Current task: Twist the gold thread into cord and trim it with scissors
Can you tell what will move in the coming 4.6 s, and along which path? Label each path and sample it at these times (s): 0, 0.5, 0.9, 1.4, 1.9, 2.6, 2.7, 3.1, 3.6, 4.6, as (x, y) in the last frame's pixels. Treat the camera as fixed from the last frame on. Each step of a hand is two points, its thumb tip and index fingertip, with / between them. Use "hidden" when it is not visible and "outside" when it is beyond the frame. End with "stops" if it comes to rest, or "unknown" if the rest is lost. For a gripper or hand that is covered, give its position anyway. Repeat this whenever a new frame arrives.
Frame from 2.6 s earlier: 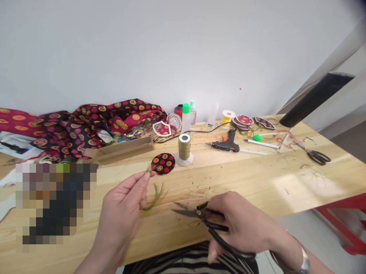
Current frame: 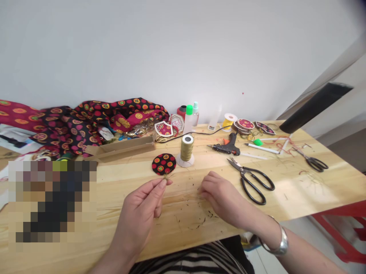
bundle of gold threads: (165, 179) (164, 181) (163, 178) (178, 182) (186, 185) (187, 184) (189, 186) (190, 191) (192, 194) (193, 192)
single gold thread strand: (199, 192) (196, 191) (193, 191) (188, 191) (191, 182) hidden hidden hidden hidden hidden
left hand: (165, 183)/(169, 180) (162, 186)/(168, 184) (162, 183)/(167, 181) (181, 183)/(185, 185) (188, 187)/(190, 188) (187, 186)/(190, 188) (188, 187)/(192, 189) (190, 192)/(195, 195) (194, 195)/(199, 197) (191, 192)/(197, 196)

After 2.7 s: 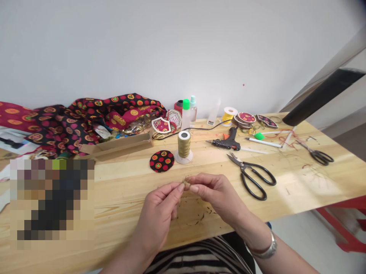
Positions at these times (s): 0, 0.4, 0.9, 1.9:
bundle of gold threads: (186, 183) (187, 189) (188, 192) (190, 190)
left hand: (184, 184)/(189, 187) (187, 189)/(193, 193) (191, 193)/(196, 195) (188, 190)/(194, 194)
right hand: (188, 187)/(185, 183) (186, 191)/(182, 183) (189, 194)/(187, 187) (192, 185)/(194, 191)

